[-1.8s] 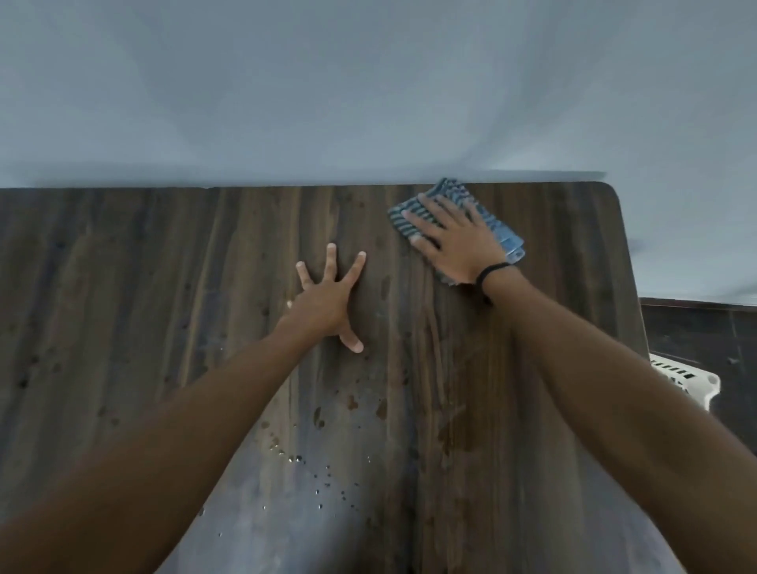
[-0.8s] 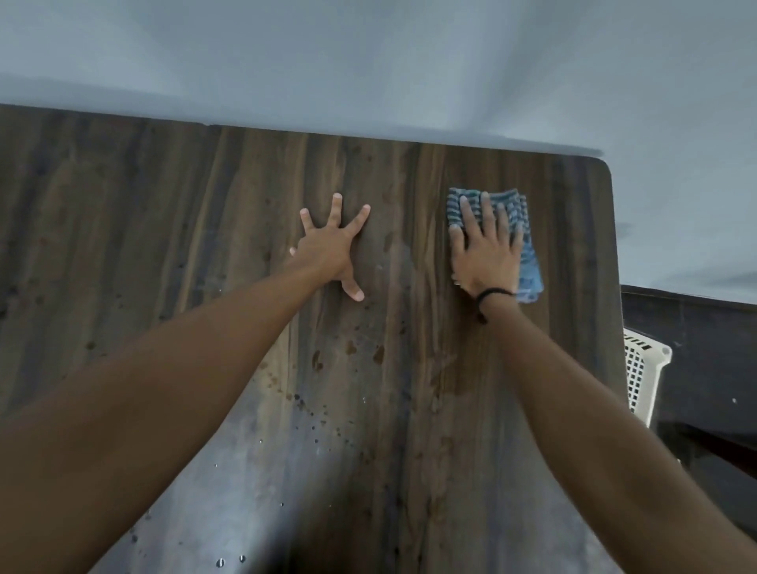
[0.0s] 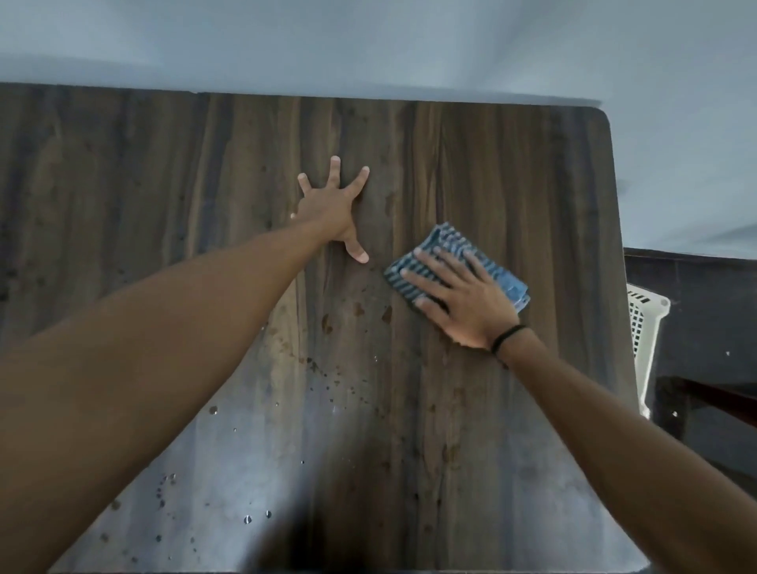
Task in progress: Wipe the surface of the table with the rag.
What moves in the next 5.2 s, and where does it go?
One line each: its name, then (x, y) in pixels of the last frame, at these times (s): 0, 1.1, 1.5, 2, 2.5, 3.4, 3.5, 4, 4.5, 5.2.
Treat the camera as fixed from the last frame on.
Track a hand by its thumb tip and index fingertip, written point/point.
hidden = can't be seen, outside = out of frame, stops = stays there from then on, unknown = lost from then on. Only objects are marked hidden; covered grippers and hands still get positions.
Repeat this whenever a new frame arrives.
blue striped rag: (457, 282) (486, 360) (445, 438) (487, 476) (512, 527) (437, 507) (457, 503) (422, 456) (419, 421) (410, 346)
left hand: (364, 266)/(364, 171) (356, 381)/(356, 276) (354, 396)/(356, 289) (350, 438)/(367, 332) (332, 419)/(356, 402) (324, 494)/(332, 394) (308, 490)/(325, 394) (292, 467)/(326, 372) (287, 459)/(322, 360) (291, 452)/(318, 353)
right hand: (421, 296)/(408, 263) (444, 353)/(452, 315) (409, 457)/(393, 417) (445, 458)/(457, 419) (475, 505)/(490, 465) (394, 518)/(389, 475) (415, 486)/(431, 445) (382, 465)/(381, 421) (376, 412)/(388, 372) (370, 350)/(366, 314)

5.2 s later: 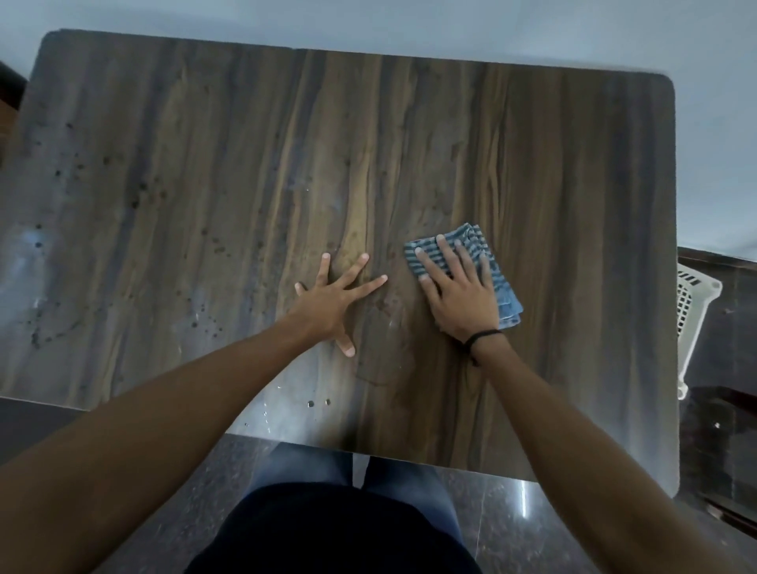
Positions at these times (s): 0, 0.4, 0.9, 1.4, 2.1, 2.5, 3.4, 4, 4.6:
blue striped rag: (464, 278) (496, 238) (463, 190) (486, 128) (440, 94) (456, 102) (438, 237) (434, 289) (426, 348)
left hand: (350, 356)/(381, 277) (351, 297)/(374, 217) (354, 231)/(366, 150) (354, 230)/(367, 150) (355, 228)/(366, 148) (355, 228)/(366, 148) (356, 228)/(366, 148) (326, 262)/(338, 179) (312, 275)/(314, 195)
right hand: (427, 278)/(426, 247) (462, 224)/(472, 198) (428, 184)/(434, 157) (450, 111)/(462, 89) (402, 90)/(404, 66) (420, 92)/(428, 69) (401, 240)/(403, 212) (402, 275)/(415, 246) (391, 339)/(401, 308)

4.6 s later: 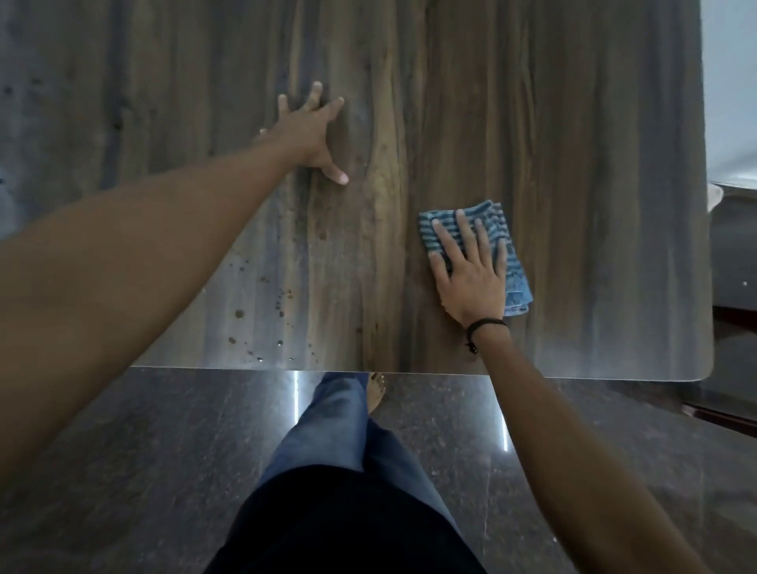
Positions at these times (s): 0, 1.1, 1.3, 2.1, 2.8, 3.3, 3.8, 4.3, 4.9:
blue striped rag: (475, 259) (445, 283) (454, 295) (459, 310) (547, 326) (464, 279) (405, 280) (399, 317) (409, 296)
right hand: (438, 253)/(444, 221) (410, 296)/(405, 262) (412, 290)/(421, 254) (424, 297)/(437, 266) (513, 308)/(534, 282) (423, 267)/(436, 233) (369, 291)/(364, 258) (365, 346)/(349, 316) (368, 298)/(370, 264)

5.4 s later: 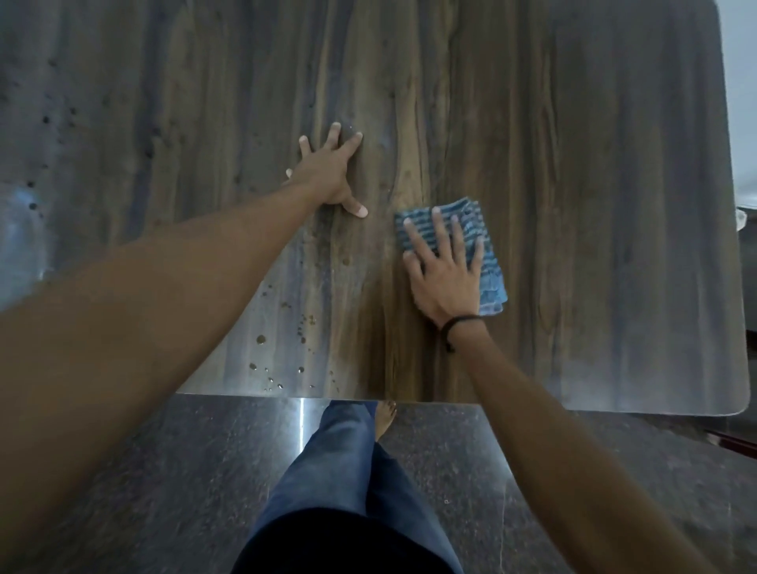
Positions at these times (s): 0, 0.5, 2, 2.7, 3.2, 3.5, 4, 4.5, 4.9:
blue striped rag: (452, 258) (420, 242) (441, 97) (436, 28) (452, 17) (451, 29) (427, 23) (453, 18) (431, 34)
left hand: (363, 221)/(357, 139) (363, 157)/(344, 77) (355, 83)/(327, 5) (355, 78)/outside stops
right hand: (409, 256)/(410, 223) (388, 260)/(373, 231) (407, 105)/(398, 78) (402, 26)/outside outside (420, 10)/outside (393, 19)/outside (416, 3)/outside (396, 24)/(397, 0)

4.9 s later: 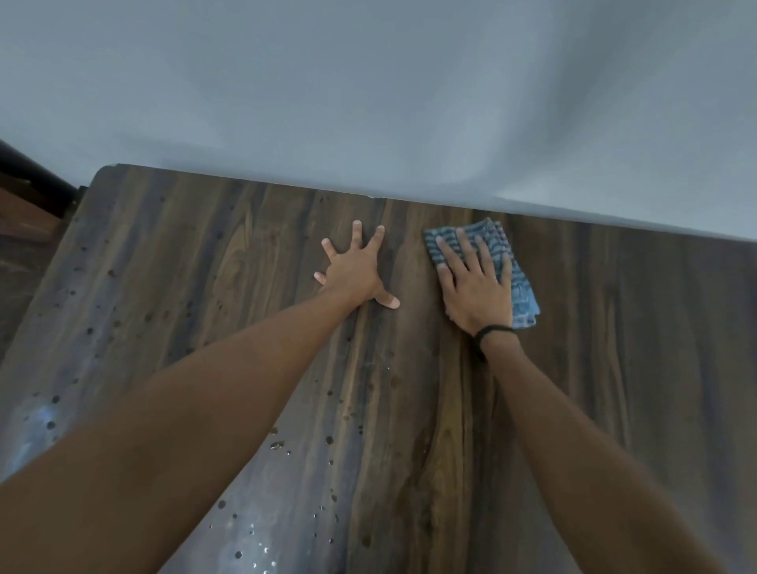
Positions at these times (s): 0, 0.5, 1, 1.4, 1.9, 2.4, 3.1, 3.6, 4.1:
blue striped rag: (481, 273) (479, 256) (438, 269) (419, 241) (429, 332) (455, 380) (435, 440) (471, 519) (442, 566)
left hand: (396, 308)/(379, 227) (396, 308)/(379, 229) (378, 305)/(357, 221) (320, 320)/(311, 233) (321, 319)/(312, 233) (320, 320)/(313, 234) (342, 394)/(341, 300) (340, 428)/(341, 329) (336, 442)/(341, 341)
right hand: (445, 263)/(447, 235) (442, 248)/(445, 220) (402, 256)/(407, 227) (381, 232)/(385, 206) (391, 318)/(399, 286) (422, 355)/(442, 327) (393, 428)/(401, 388) (436, 482)/(458, 445) (404, 534)/(422, 493)

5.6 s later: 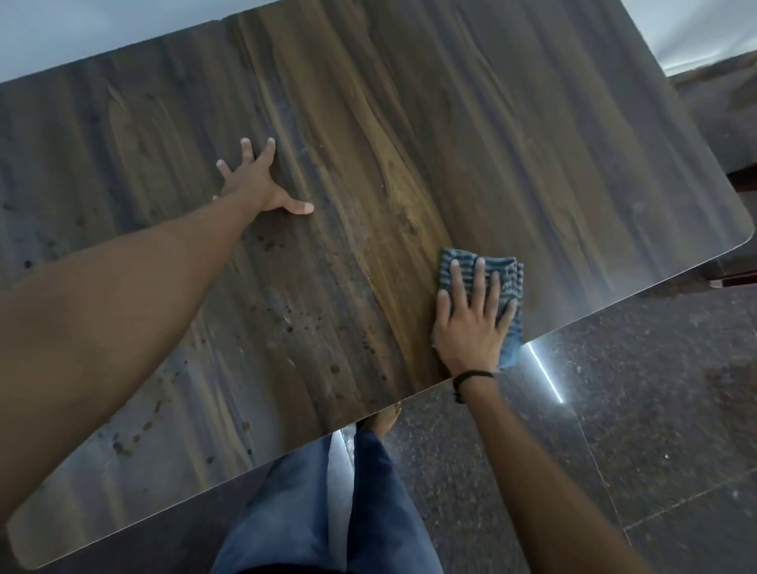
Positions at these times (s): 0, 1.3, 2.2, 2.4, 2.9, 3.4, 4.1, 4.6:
blue striped rag: (480, 309) (412, 255) (379, 283) (378, 242) (358, 238) (396, 193) (378, 191) (358, 167)
left hand: (313, 216)/(272, 143) (283, 206)/(231, 137) (283, 205)/(230, 135) (283, 205)/(231, 135) (283, 206)/(232, 135) (284, 203)/(231, 131) (286, 203)/(233, 130) (262, 169)/(222, 96)
right hand: (445, 293)/(458, 264) (376, 250)/(381, 219) (356, 311)/(334, 285) (343, 249)/(341, 217) (325, 252)/(318, 223) (365, 191)/(369, 158) (343, 187)/(340, 158) (321, 165)/(318, 137)

